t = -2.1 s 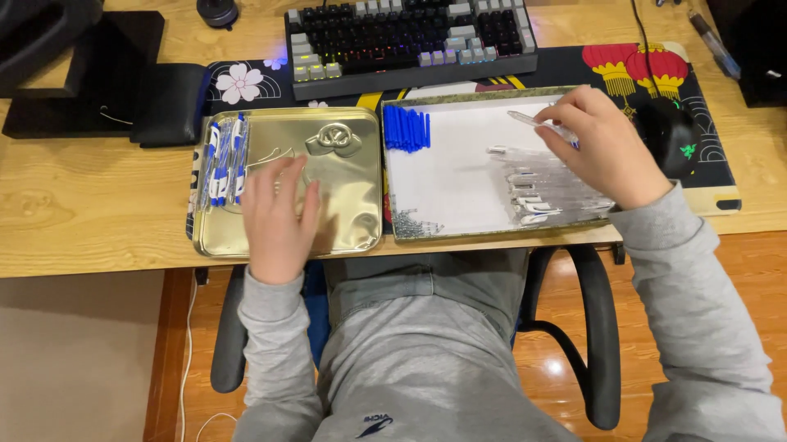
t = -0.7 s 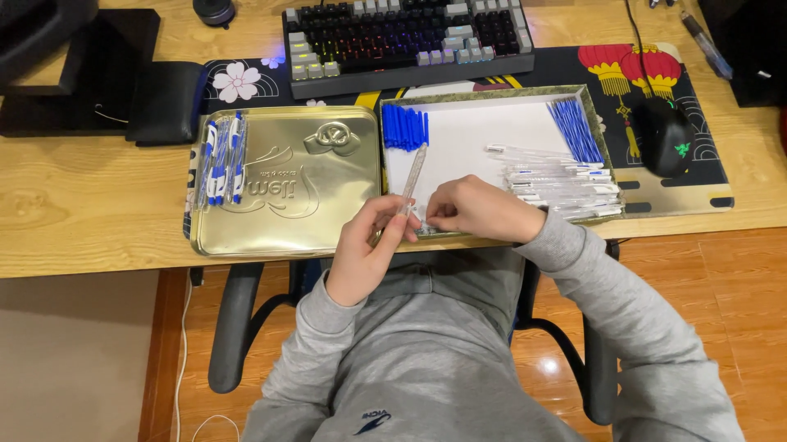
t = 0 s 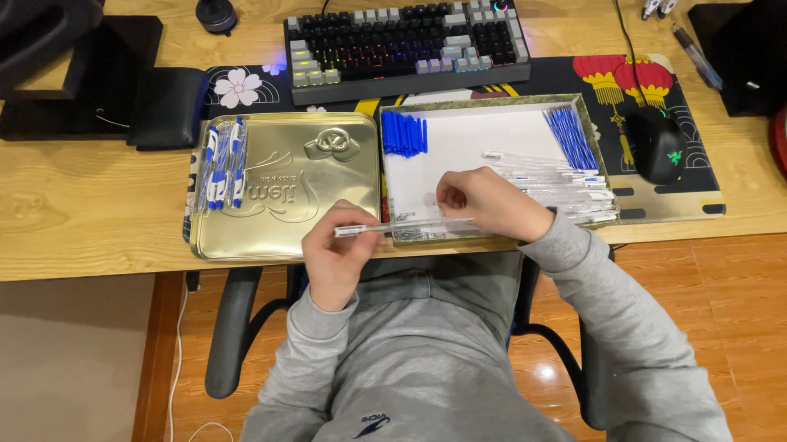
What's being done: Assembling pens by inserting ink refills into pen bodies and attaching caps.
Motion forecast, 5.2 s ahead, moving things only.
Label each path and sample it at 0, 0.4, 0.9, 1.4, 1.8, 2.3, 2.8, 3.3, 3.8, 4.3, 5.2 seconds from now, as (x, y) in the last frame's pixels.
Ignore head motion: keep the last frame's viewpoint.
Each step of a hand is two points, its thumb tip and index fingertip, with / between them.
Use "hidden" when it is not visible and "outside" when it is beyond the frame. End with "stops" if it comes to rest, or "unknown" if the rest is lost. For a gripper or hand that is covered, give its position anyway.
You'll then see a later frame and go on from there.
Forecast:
clear pen barrel with white clip: (403, 225) (365, 242) (405, 232) (403, 231) (406, 232) (410, 231) (410, 233) (406, 239) (412, 239) (409, 241) (406, 243)
thin blue ink refill: hidden hidden hidden hidden hidden hidden (542, 126) (462, 228) (460, 233) hidden hidden
small metal spring: hidden (434, 188) (426, 211) hidden hidden hidden hidden hidden hidden hidden hidden
left hand: (376, 228)/(374, 221) (369, 224)/(359, 187) (416, 233)/(422, 210) (415, 234)/(422, 212) (421, 235)/(430, 217) (420, 235)/(430, 214) (422, 234)/(434, 213) (427, 237)/(429, 231) (429, 238)/(434, 233) (428, 238)/(428, 231) (427, 242)/(426, 234)
right hand: (442, 211)/(442, 203) (443, 191)/(431, 183) (433, 213)/(424, 210) (490, 161)/(490, 146) (557, 137)/(577, 130) (564, 132)/(577, 126) (547, 134)/(554, 128) (472, 227)/(469, 221) (471, 232)/(465, 231) (425, 225)/(427, 213) (437, 159)/(427, 146)

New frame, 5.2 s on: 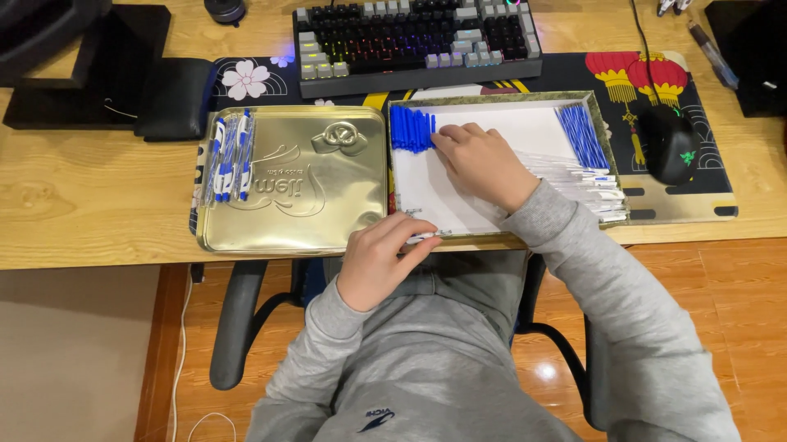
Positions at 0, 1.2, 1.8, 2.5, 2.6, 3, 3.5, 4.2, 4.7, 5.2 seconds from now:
clear pen barrel with white clip: (413, 239) (411, 235) (419, 253) (423, 265) (424, 266) (422, 266) (419, 264) (428, 261) (365, 217) (305, 198)
blue pen cap plunger: hidden (454, 171) (456, 247) (460, 262) (467, 254) (451, 261) (443, 256) (444, 250) (375, 207) (305, 187)
left hand: (435, 239)/(434, 231) (429, 236)/(433, 223) (443, 252)/(448, 239) (451, 263)/(456, 253) (452, 265)/(454, 253) (449, 265)/(454, 252) (448, 260)/(451, 246) (449, 260)/(451, 244) (374, 217)/(376, 202) (309, 202)/(299, 168)
right hand: (445, 155)/(435, 142) (460, 177)/(446, 162) (472, 248)/(457, 243) (476, 262)/(472, 252) (474, 260)/(479, 241) (456, 264)/(455, 259) (464, 268)/(446, 257) (507, 245)/(488, 223) (684, 116)/(702, 101) (678, 119)/(697, 110)

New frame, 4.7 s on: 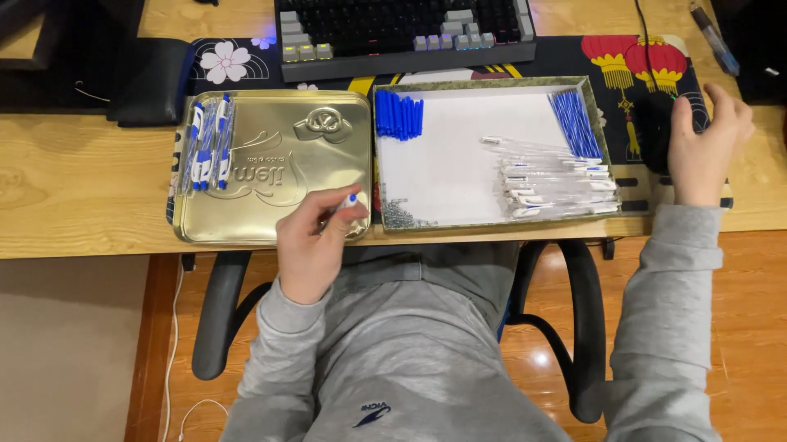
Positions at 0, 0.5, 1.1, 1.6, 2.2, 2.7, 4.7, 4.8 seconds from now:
clear pen barrel with white clip: (342, 207) (276, 188) (257, 224) (268, 226) (266, 221) (295, 203) (335, 196) (317, 175)
blue pen cap plunger: (353, 198) (276, 176) (238, 191) (243, 189) (248, 186) (289, 149) (355, 179) (328, 154)
left hand: (352, 208)/(355, 192) (279, 192)/(270, 156) (242, 209)/(223, 169) (252, 201)/(260, 185) (249, 205)/(262, 178) (282, 173)/(315, 160) (336, 193)/(346, 184) (321, 179)/(326, 165)
right hand: (682, 103)/(702, 87) (676, 106)/(696, 97) (668, 110)/(688, 102) (668, 110)/(687, 101) (666, 111)/(686, 101) (646, 119)/(685, 100) unknown

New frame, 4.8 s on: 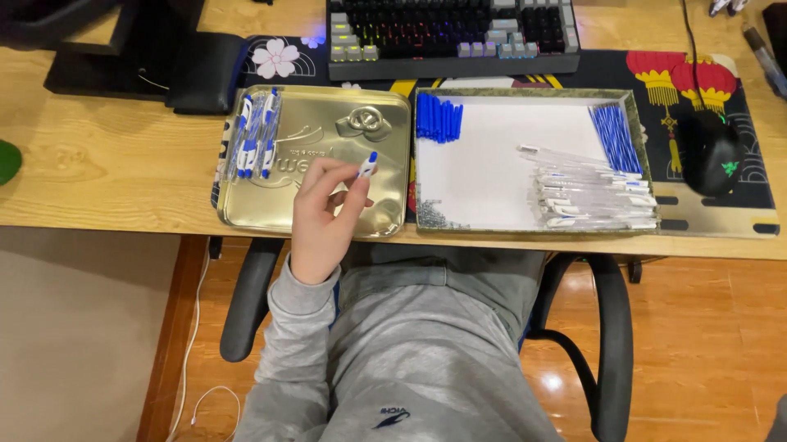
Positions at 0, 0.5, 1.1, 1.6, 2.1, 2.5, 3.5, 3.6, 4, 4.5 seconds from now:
clear pen barrel with white clip: (360, 177) (364, 166) (364, 171) (344, 162) (354, 148) (334, 166) (312, 155) (312, 157) (315, 153) (296, 132)
blue pen cap plunger: (373, 157) (320, 179) (328, 177) hidden hidden hidden (328, 136) (328, 139) (328, 136) (304, 116)
black computer mouse: (710, 152) (710, 152) (725, 147) (701, 155) (695, 153) (691, 151) (705, 150) (703, 151) (713, 149) (713, 151)
left hand: (364, 181)/(370, 168) (354, 174)/(344, 158) (349, 178)/(353, 170) (327, 178)/(332, 160) (358, 177)/(356, 163) (322, 185)/(323, 157) (310, 165)/(314, 152) (309, 170)/(315, 153) (317, 167)/(315, 156) (305, 154)/(296, 148)

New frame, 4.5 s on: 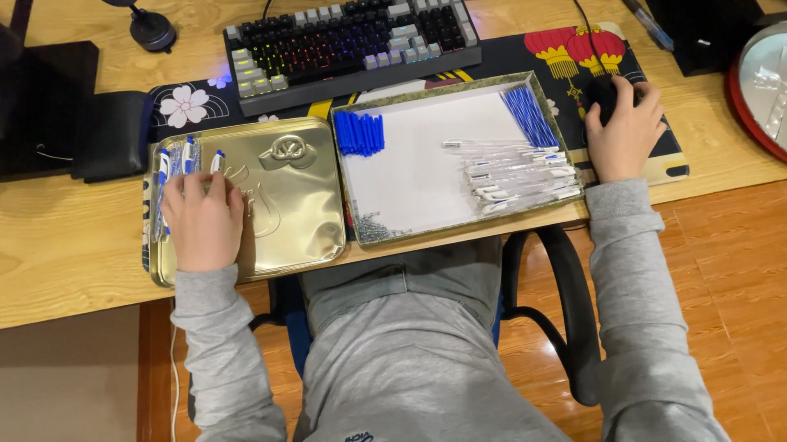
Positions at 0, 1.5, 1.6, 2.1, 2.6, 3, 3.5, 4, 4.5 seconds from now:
clear pen barrel with white clip: (215, 169) (202, 158) (203, 156) (205, 182) stops
blue pen cap plunger: (219, 152) (205, 138) stops
left hand: (232, 189)/(222, 184) (232, 179)/(208, 167) (232, 181)/(206, 163) (293, 216)/(284, 191) (309, 218)/(298, 189) (309, 217)/(298, 188) (311, 219)/(298, 189) (314, 217)/(299, 196) (314, 212)/(304, 200)
right hand: (598, 106)/(615, 81) (600, 106)/(617, 82) (600, 106)/(617, 81) (602, 106)/(619, 81) (601, 107)/(618, 81) (601, 107)/(619, 80) (601, 108)/(618, 81) (612, 86)/(608, 78) (493, 147)/(488, 144)

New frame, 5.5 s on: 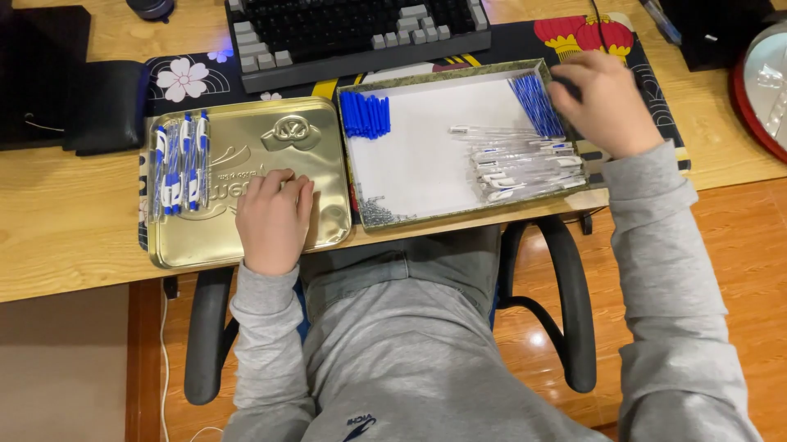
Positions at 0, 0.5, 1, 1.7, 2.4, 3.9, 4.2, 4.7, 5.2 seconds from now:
clear pen barrel with white clip: (487, 130) (488, 132) (488, 117) (292, 200) (337, 208) (338, 207) (338, 209) (341, 210) (361, 216)
thin blue ink refill: hidden hidden hidden hidden hidden hidden hidden (511, 103) (425, 192)
left hand: (307, 185)/(304, 184) (311, 185)/(305, 183) (311, 187)/(304, 176) (249, 196)/(267, 196) (352, 210)/(342, 188) (357, 204)/(341, 173) (358, 204)/(349, 179) (358, 205)/(356, 188) (371, 213)/(373, 202)
right hand: (553, 89)/(554, 71) (490, 134)/(490, 129) (495, 124)/(491, 114) (378, 195)/(375, 188) (384, 193)/(379, 185) (533, 112)/(546, 105) (537, 109)/(544, 105) (515, 110)/(518, 109) (435, 187)/(425, 186)

